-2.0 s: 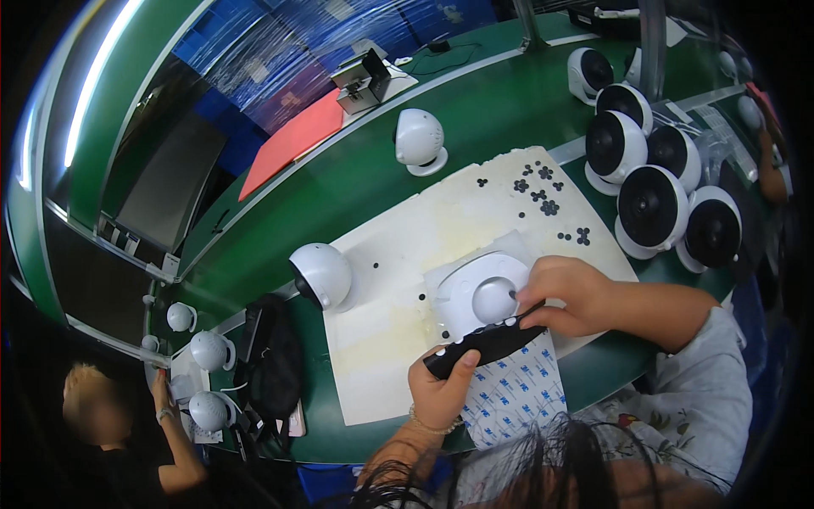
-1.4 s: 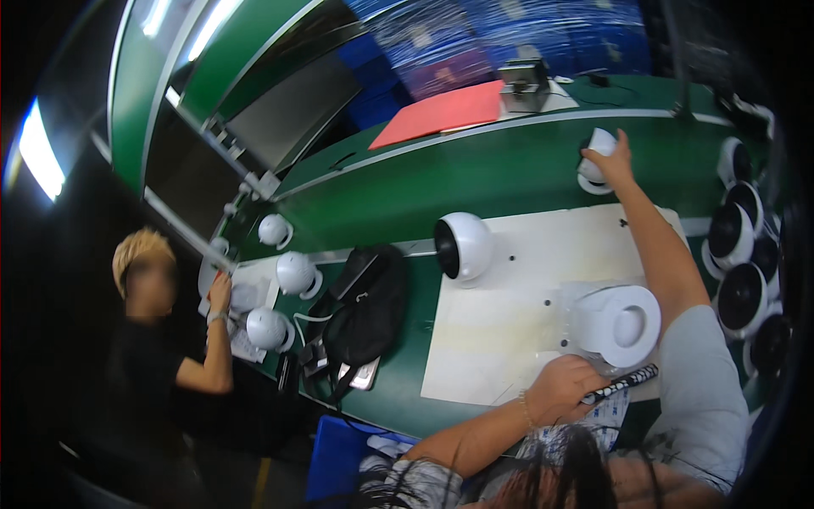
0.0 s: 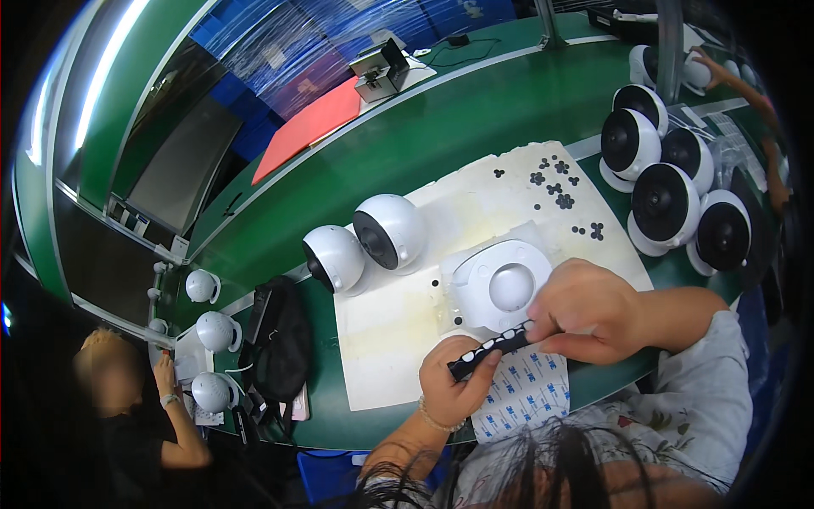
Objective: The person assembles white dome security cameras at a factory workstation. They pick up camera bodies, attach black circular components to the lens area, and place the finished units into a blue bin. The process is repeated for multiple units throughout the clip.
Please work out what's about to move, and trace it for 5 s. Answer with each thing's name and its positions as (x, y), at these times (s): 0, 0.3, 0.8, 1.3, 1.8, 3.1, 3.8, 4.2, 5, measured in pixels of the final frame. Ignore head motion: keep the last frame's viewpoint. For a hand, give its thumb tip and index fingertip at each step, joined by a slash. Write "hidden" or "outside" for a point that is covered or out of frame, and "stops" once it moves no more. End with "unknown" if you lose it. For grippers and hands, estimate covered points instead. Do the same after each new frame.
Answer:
black strip of adhesive pads: (491, 349) (507, 339) (529, 345) (528, 341) (524, 343) (515, 344) (521, 347) (530, 339) (531, 338)
left hand: (495, 354)/(486, 355) (496, 355)/(486, 357) (503, 362)/(504, 348) (500, 358)/(503, 344) (505, 357)/(504, 343) (508, 348)/(506, 334) (511, 352)/(502, 343) stops
right hand: (548, 350)/(531, 328) (551, 380)/(526, 381) (542, 251)/(526, 183) (545, 262)/(521, 239) (504, 265)/(489, 197) (523, 316)/(525, 313) (539, 346)/(535, 327) (557, 305)/(556, 298) (550, 276)/(540, 268)

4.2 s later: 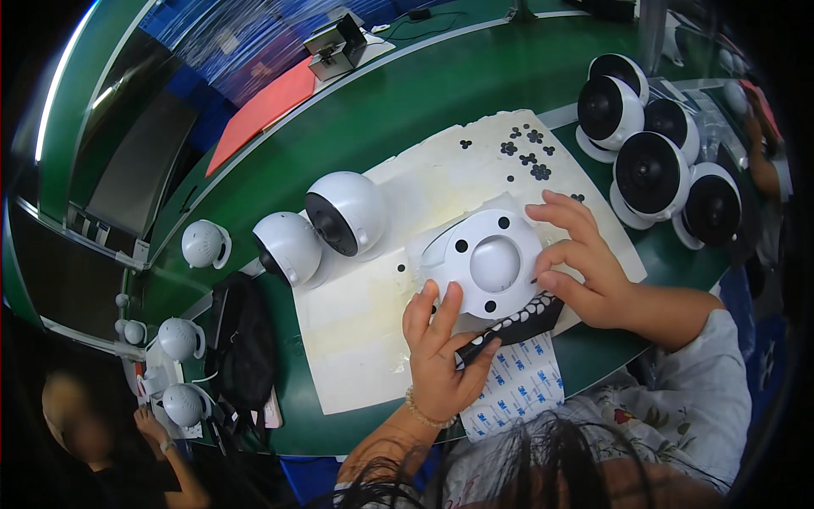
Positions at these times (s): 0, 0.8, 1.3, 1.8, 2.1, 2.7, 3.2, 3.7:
black strip of adhesive pads: (511, 327) (513, 325) (523, 324) (529, 329) (533, 330) (528, 338) stops
white dome camera: (487, 262) (485, 260) (476, 71) (411, 87) stops
white dome camera: (346, 213) (346, 213) (346, 213) (337, 219) (316, 287) (293, 353) stops
white dome camera: (205, 244) (205, 244) (205, 244) (205, 244) (205, 244) (230, 218) (295, 167) (461, 275)
left hand: (489, 341)/(477, 332) (489, 342)/(478, 331) (506, 349)/(511, 320) (511, 358)/(518, 322) (512, 357)/(522, 324) (505, 366)/(516, 336) (501, 362)/(521, 333) (509, 357)/(514, 330)
right hand: (542, 288)/(539, 281) (532, 256)/(518, 247) (492, 113)/(484, 107) (333, 199)/(344, 165) (307, 279)/(311, 238) (289, 225)/(283, 223) (316, 169)/(315, 156) (507, 228)/(499, 215)

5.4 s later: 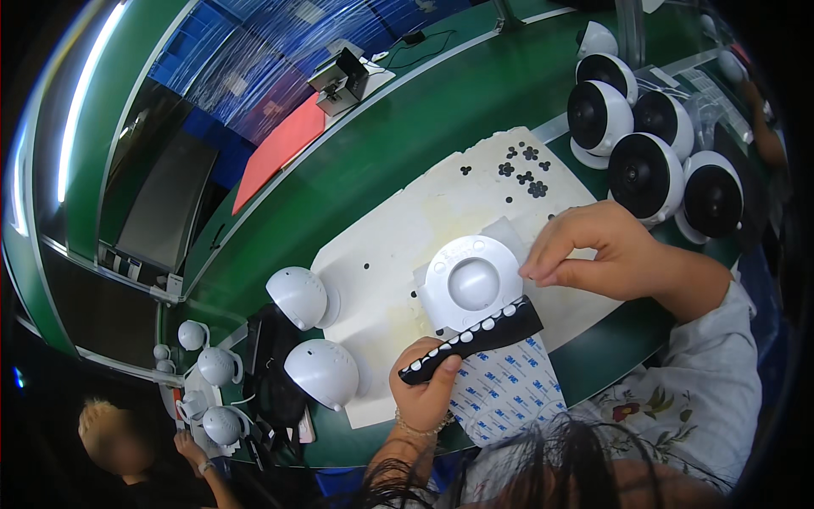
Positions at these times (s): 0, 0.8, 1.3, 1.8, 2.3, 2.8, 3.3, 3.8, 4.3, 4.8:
black strip of adhesive pads: (473, 338) (467, 336) (468, 344) (472, 354) (499, 341) (509, 348) (509, 349) (504, 351) (500, 353) (495, 357)
left hand: (454, 356)/(449, 356) (450, 350)/(446, 354) (461, 358)/(454, 359) (471, 364)/(456, 360) (475, 358)/(467, 349) (482, 371)/(481, 360) (486, 371)/(484, 355) unknown
right hand: (548, 288)/(533, 272) (533, 305)/(513, 303) (517, 331)/(483, 294) (524, 331)/(485, 315) (519, 261)/(505, 170) (508, 244)/(480, 163) (500, 257)/(456, 206) (475, 272)/(433, 209) (501, 295)/(484, 278) (502, 324)/(499, 318)

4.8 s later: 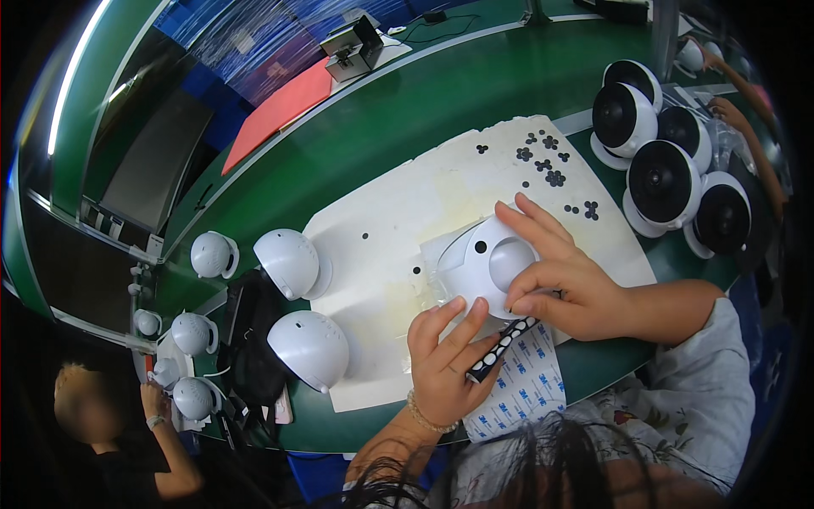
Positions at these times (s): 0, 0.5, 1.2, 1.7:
black strip of adhesive pads: (502, 346) (498, 347) (504, 339) (517, 331)
right hand: (521, 310)/(517, 304) (531, 324)/(516, 306) (549, 331)/(547, 331) (551, 288)/(550, 282)

